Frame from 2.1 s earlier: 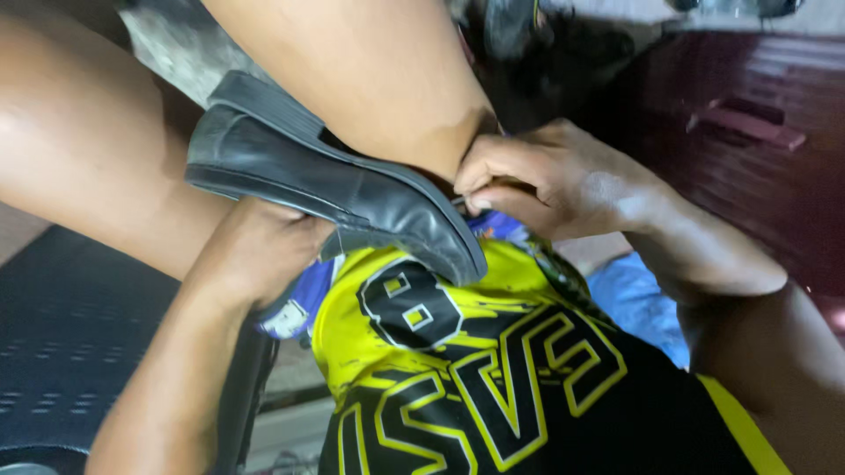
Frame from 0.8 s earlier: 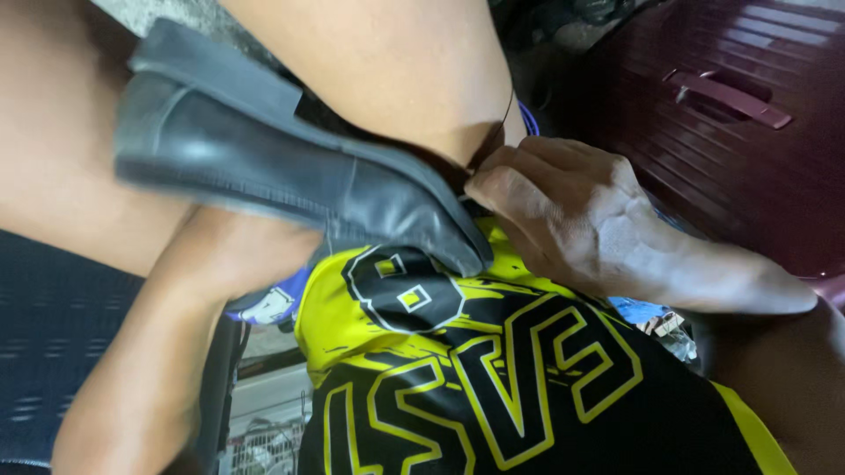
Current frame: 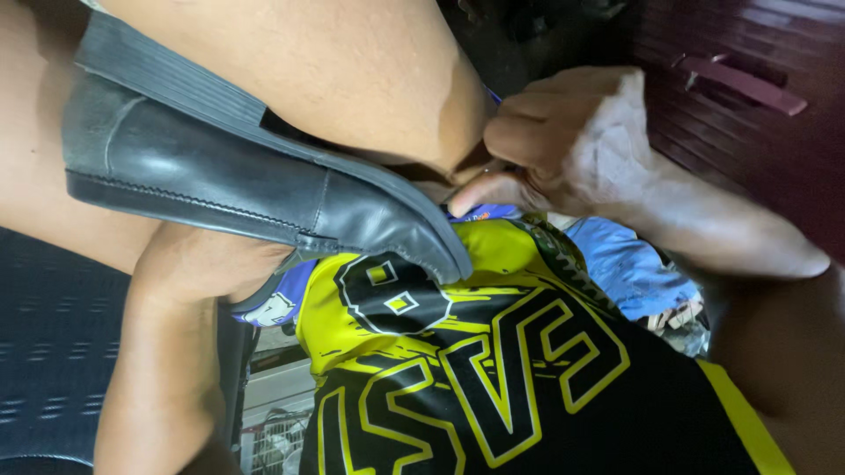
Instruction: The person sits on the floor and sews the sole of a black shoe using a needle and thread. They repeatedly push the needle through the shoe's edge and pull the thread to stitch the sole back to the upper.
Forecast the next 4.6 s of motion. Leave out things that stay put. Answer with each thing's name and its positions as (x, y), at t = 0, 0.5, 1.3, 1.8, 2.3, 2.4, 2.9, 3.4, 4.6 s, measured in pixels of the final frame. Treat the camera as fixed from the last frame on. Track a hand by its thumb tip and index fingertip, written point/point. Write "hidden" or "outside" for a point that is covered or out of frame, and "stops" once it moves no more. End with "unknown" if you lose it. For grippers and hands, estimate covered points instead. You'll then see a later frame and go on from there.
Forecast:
black leather shoe: (257, 165) (268, 175) (268, 175) (259, 167) (256, 163) (254, 166) (271, 169) (275, 172) (270, 183)
sewing awl with wooden handle: (486, 172) (509, 177) (550, 188) hidden hidden hidden (528, 185) (480, 198) hidden
black thread: (456, 189) (483, 170) (479, 201) (462, 162) (487, 268) (496, 275) (476, 132) (478, 105) (474, 138)
left hand: (313, 225)/(317, 209) (265, 281)/(258, 248) (432, 237)/(469, 147) (493, 281)/(458, 106) (490, 275)/(458, 97) (499, 272)/(462, 85) (230, 223)/(231, 206) (232, 227)/(214, 233) (308, 234)/(311, 217)
right hand: (465, 217)/(530, 156) (509, 190)/(579, 147) (509, 243)/(497, 230) (466, 94)/(465, 64) (629, 26)/outside (521, 157)/(498, 118) (535, 189)/(491, 139) (430, 249)/(426, 178) (491, 245)/(463, 137)

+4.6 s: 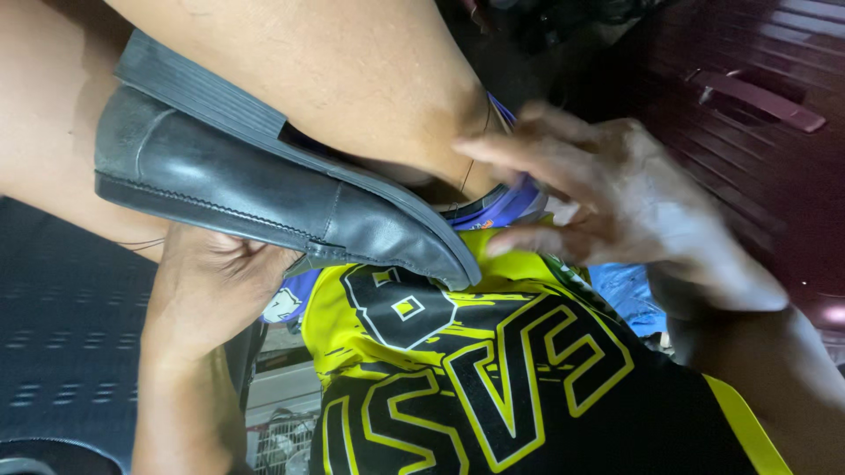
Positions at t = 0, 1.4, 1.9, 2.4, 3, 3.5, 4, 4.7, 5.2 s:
black leather shoe: (280, 185) (291, 193) (283, 185) (241, 210) (227, 204) (253, 198) (239, 186) (249, 175) (229, 170)
sewing awl with wooden handle: hidden (421, 133) (456, 202) hidden hidden (402, 261) hidden hidden hidden
black thread: (478, 145) (473, 88) (479, 113) (463, 118) stops
left hand: (314, 235)/(318, 219) (313, 250)/(309, 213) (378, 273)/(362, 246) (303, 328)/(280, 265) (319, 309)/(299, 265) (378, 285)/(342, 240) (371, 275)/(336, 215) (386, 256)/(361, 217) (374, 246)/(350, 218)
right hand: (491, 251)/(466, 144) (384, 159)/(431, 181) (472, 178)/(440, 219) (487, 314)/(448, 293) (424, 299)/(383, 289) (437, 245)/(400, 248) (433, 231)/(395, 220) (458, 221)/(413, 213) (423, 222)/(392, 200)

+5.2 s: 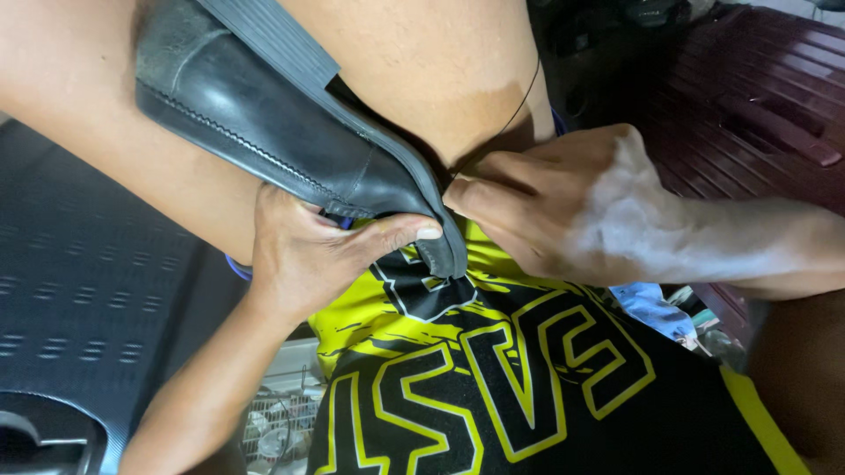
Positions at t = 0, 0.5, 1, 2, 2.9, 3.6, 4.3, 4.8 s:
black leather shoe: (304, 129) (340, 138) (326, 151) (394, 132) (409, 142) (377, 157) (367, 157) (367, 162)
sewing awl with wooden handle: hidden (483, 186) (504, 180) (546, 169) (565, 188) (542, 196) (518, 204) hidden
black thread: (524, 99) (524, 99) (524, 99) (138, 138) hidden (568, 119) (562, 138) (562, 126)
left hand: (434, 229)/(412, 197) (449, 240)/(434, 202) (446, 246)/(415, 214) (92, 213)/(35, 188) (329, 192)/(344, 212) (400, 205)/(399, 181) (401, 197)/(406, 184) (395, 216)/(396, 189)
right hand: (484, 211)/(457, 184) (500, 207)/(480, 198) (488, 215)/(492, 217) (558, 177)/(545, 173) (573, 192)/(558, 181) (537, 218)/(529, 221) (517, 220)/(518, 215) (508, 230)/(524, 214)

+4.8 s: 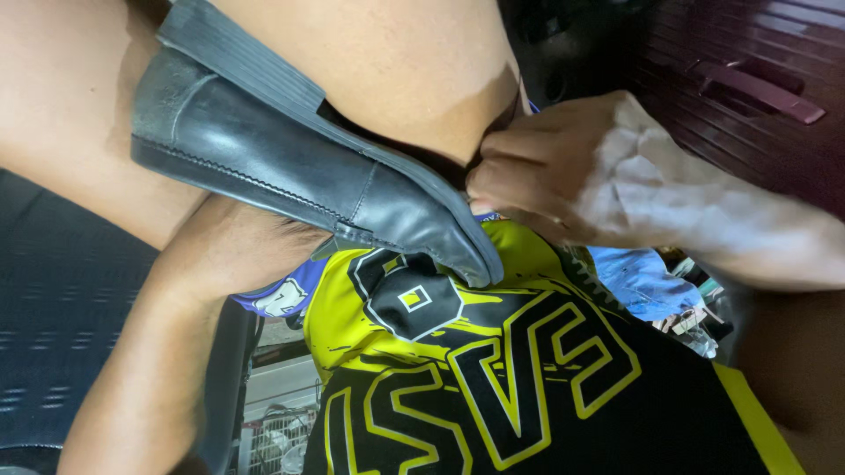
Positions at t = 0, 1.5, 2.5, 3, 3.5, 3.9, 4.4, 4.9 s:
black leather shoe: (310, 156) (322, 152) (316, 162) (316, 162) (322, 166) stops
sewing awl with wooden handle: hidden (546, 192) (513, 217) (497, 228) (524, 205) (509, 208) (510, 193) (514, 201)
black thread: (518, 92) (490, 191) (469, 151) (483, 169) (505, 109) (516, 98) (211, 227) (514, 96)
left hand: (351, 211)/(351, 183) (471, 197)/(486, 157) (507, 268)/(513, 97) (499, 261)/(509, 118) (345, 225)/(351, 198) (171, 254)/(159, 304) (92, 232)/(99, 238) (358, 207)/(357, 181)
right hand: (469, 211)/(483, 191) (506, 248)/(478, 184) (718, 17)/outside (508, 214)/(480, 179) (478, 270)/(460, 172) (463, 260)/(456, 181) (466, 252)/(455, 162) (477, 267)/(456, 153)

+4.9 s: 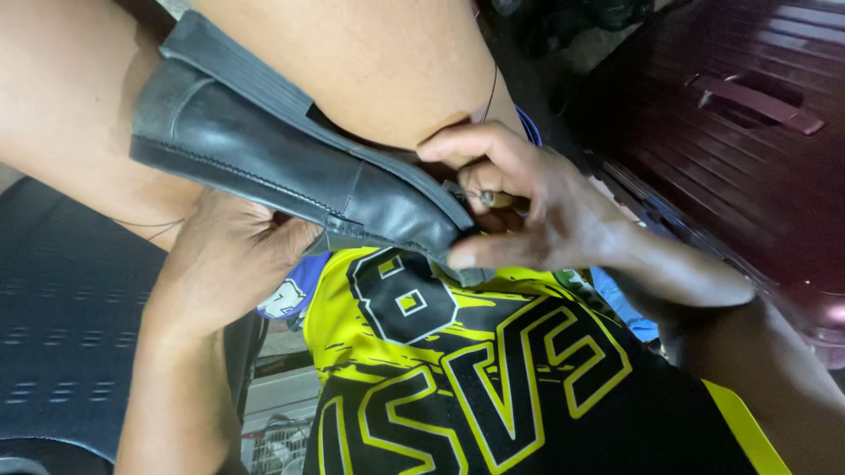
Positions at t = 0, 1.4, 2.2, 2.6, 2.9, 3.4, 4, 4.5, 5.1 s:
black leather shoe: (306, 161) (298, 179) (292, 151) (228, 176) (229, 179) (243, 169) (244, 160) (249, 152) (244, 148)
sewing awl with wooden handle: (491, 198) (429, 79) (462, 104) (513, 29) (449, 138) (377, 259) (390, 231) (391, 217) (392, 197)
black thread: (491, 95) (481, 49) (497, 65) (450, 92) stops
left hand: (337, 202)/(339, 179) (324, 217)/(324, 192) (377, 215)/(359, 180) (283, 293)/(259, 225) (288, 297)/(269, 229) (327, 274)/(299, 211) (366, 249)/(337, 198) (371, 248)/(333, 187) (384, 230)/(348, 204)
right hand: (455, 263)/(435, 150) (391, 110)/(430, 145) (458, 127)/(448, 175) (566, 95)/(548, 58) (434, 304)/(388, 289) (436, 264)/(387, 254) (426, 235)/(397, 222) (456, 216)/(407, 199) (419, 219)/(395, 184)

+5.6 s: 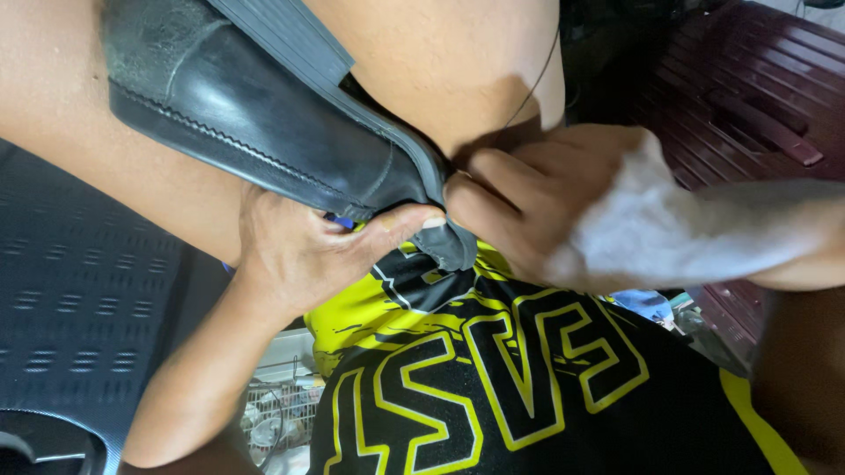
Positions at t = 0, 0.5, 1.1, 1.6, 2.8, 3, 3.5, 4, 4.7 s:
black leather shoe: (291, 119) (316, 143) (322, 135) (338, 138) (378, 114) (380, 134) (349, 134) stops
sewing awl with wooden handle: hidden hidden hidden hidden (606, 153) (551, 176) (524, 174) (519, 182) (528, 183)
black thread: (535, 86) (535, 86) (535, 86) (535, 86) (622, 93) (597, 80) (570, 70) (559, 89) (505, 184)
left hand: (436, 219)/(400, 193) (444, 250)/(420, 203) (442, 246)/(421, 203) (359, 276)/(373, 219) (295, 181)/(331, 206) (383, 181)/(367, 212) (404, 196)/(404, 163) (404, 194)/(404, 170) (402, 203)/(400, 174)
right hand: (476, 199)/(485, 193) (498, 219)/(503, 212) (511, 201)/(498, 197) (519, 178)/(507, 175) (553, 176)/(551, 166) (557, 182)/(542, 167) (540, 200)/(528, 189) (525, 205)/(521, 190) (524, 202)/(602, 168)

